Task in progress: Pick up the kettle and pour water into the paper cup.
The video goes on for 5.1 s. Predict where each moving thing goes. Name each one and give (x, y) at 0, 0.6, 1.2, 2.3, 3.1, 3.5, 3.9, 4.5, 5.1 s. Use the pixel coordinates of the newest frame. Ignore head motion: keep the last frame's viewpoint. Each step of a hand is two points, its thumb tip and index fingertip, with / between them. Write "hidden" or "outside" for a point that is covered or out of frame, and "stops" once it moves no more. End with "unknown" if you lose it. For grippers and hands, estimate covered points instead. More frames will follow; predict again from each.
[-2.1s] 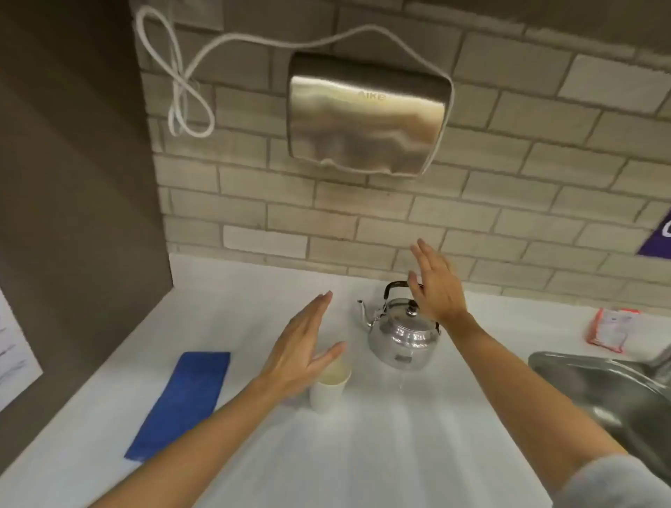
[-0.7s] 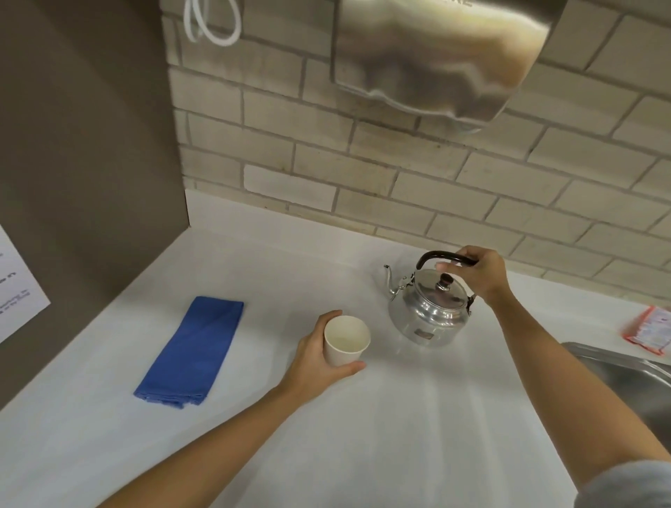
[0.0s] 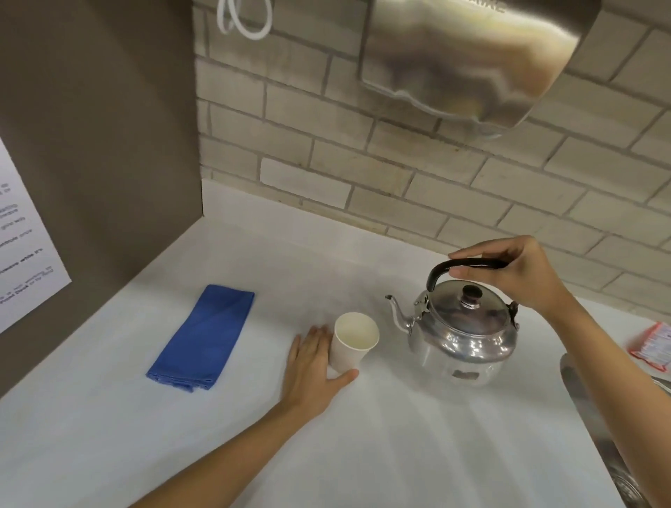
silver kettle with black handle: (462, 333) (463, 352) (468, 349) (469, 344) stops
right hand: (455, 272)/(453, 256) (421, 300)/(418, 280) (415, 299)/(411, 278) (412, 295)/(411, 279) (412, 295)/(408, 279) (411, 294)/(408, 277) (411, 294)/(408, 278) (408, 293)/(406, 278) (406, 292)/(405, 276)

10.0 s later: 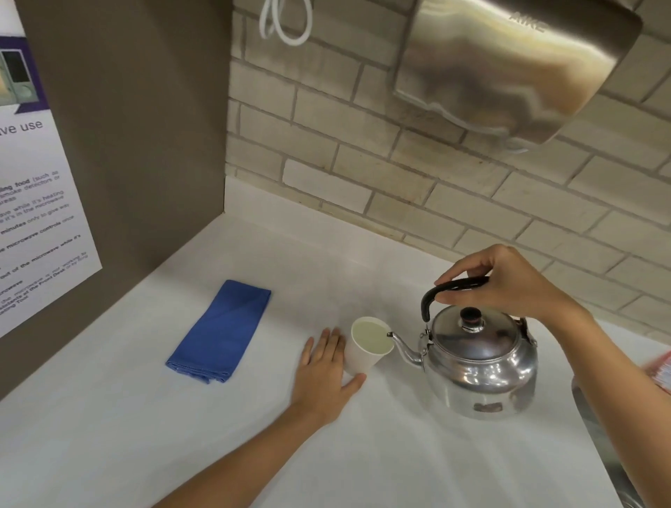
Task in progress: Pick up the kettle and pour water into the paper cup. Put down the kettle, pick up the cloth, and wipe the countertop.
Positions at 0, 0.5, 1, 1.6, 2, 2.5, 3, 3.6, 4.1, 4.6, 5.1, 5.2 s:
silver kettle with black handle: (479, 358) (475, 326) (467, 325) stops
blue folded cloth: (221, 330) (221, 330) (221, 330) (221, 330) (221, 330) (235, 319) (238, 348) (216, 372) (242, 363) (240, 304) (241, 389) (262, 438)
left hand: (362, 369)/(342, 329) (363, 370)/(342, 328) (363, 370)/(342, 328) (340, 367)/(335, 326) (198, 336)/(204, 311) (149, 369)/(172, 320) (156, 363)/(172, 318) (153, 358)/(172, 322) (156, 361)/(170, 322) (155, 366)/(172, 323) (163, 349)/(173, 324) (168, 347)/(172, 325)
right hand: (438, 298)/(437, 287) (477, 282)/(491, 291) (479, 282)/(491, 291) (459, 268)/(469, 254) (271, 286)/(279, 265) (225, 306)/(253, 284) (224, 337)/(231, 303) (197, 360)/(200, 326) (228, 345)/(232, 313) (217, 288)/(225, 265) (208, 371)/(214, 332) (235, 415)/(237, 370)

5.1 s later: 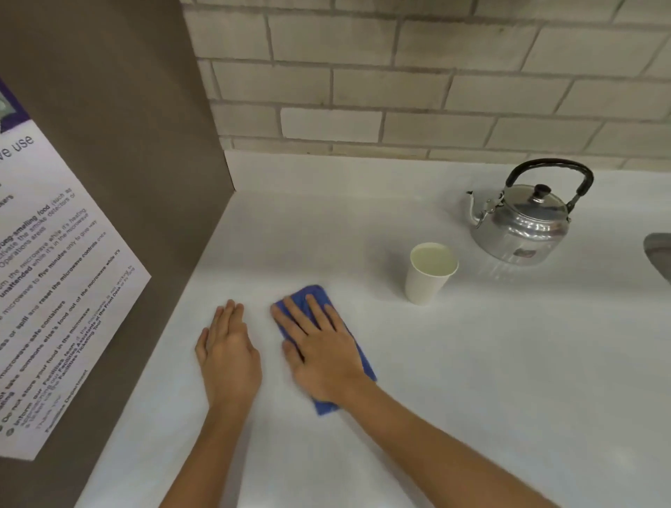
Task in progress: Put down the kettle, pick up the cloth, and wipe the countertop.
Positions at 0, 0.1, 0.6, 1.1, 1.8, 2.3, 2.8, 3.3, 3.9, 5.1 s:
blue folded cloth: (324, 347) (361, 383) (461, 406) (531, 363) (499, 335) (469, 265) (513, 327) (583, 382) (460, 454) (323, 378)
left hand: (237, 334)/(236, 309) (241, 331)/(236, 310) (353, 337)/(353, 316) (395, 336)/(387, 310) (397, 340)/(389, 315) (409, 337)/(393, 318) (412, 331)/(392, 322) (404, 342)/(390, 321) (387, 337)/(384, 313) (299, 351)/(289, 322)
right hand: (286, 341)/(278, 304) (328, 370)/(314, 331) (424, 379)/(419, 335) (496, 333)/(505, 299) (474, 322)/(461, 292) (447, 251)/(440, 230) (489, 310)/(480, 280) (558, 360)/(545, 324) (425, 427)/(423, 376) (320, 333)/(309, 306)

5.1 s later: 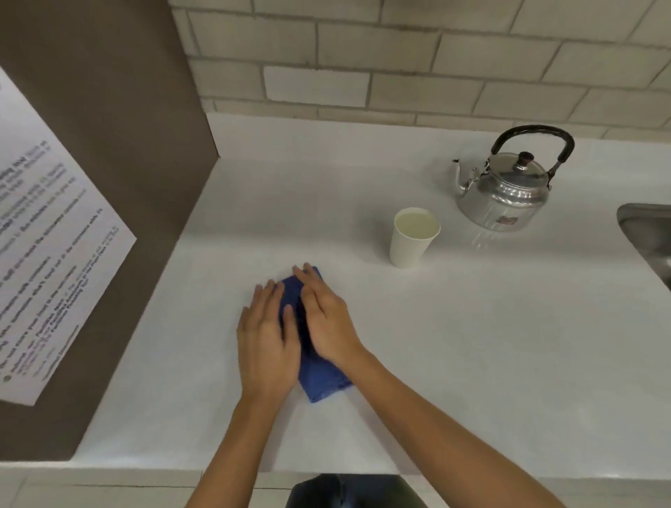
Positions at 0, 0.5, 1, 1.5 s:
blue folded cloth: (309, 335) (278, 248) (288, 293) (274, 277)
left hand: (285, 310)/(276, 284) (291, 232)/(272, 211) (312, 287)/(303, 249) (302, 259)/(292, 228)
right hand: (306, 294)/(296, 269) (371, 309)/(362, 279) (369, 310)/(361, 278) (365, 304)/(353, 273)

